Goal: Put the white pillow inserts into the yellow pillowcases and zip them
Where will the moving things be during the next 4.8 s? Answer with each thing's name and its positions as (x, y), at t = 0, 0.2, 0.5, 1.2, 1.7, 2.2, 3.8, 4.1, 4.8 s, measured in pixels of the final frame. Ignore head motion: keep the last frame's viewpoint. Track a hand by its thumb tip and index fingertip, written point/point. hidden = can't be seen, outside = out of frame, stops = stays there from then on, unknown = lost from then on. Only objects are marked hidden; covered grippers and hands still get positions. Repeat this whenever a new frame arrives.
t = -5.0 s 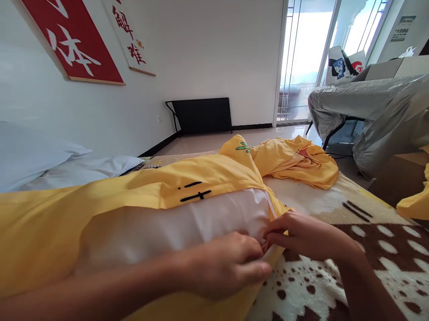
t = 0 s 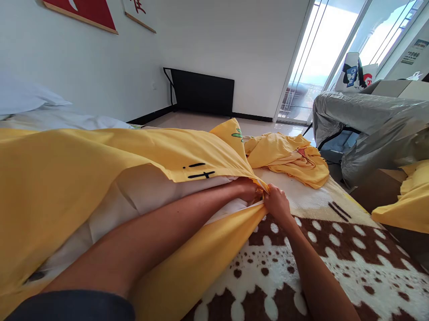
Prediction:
yellow pillowcase: (127, 165) (132, 160) (126, 162) (133, 161) (140, 160) (152, 162) (137, 166) (142, 162) (146, 160)
right hand: (268, 193)/(265, 195) (266, 192)/(263, 195) (265, 193)/(262, 196) (267, 194)/(263, 195) (263, 193)/(261, 196) (262, 198)/(258, 192) (258, 188)/(260, 186) (259, 189)/(261, 186) (256, 188)/(258, 188)

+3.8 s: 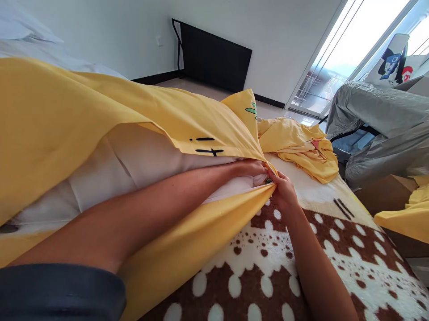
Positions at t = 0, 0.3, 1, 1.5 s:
yellow pillowcase: (137, 125) (144, 121) (149, 119) (147, 122)
left hand: (268, 171)/(272, 175) (267, 179)/(269, 183) (273, 180)/(268, 179) (266, 178)/(264, 181)

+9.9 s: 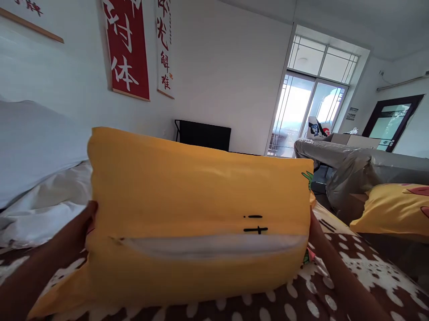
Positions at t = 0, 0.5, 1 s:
yellow pillowcase: (198, 218) (204, 234) (205, 246)
white pillow insert: (211, 245) (220, 194) (225, 196)
right hand: (306, 202)/(293, 206) (302, 188)/(305, 198) (236, 207)/(233, 203)

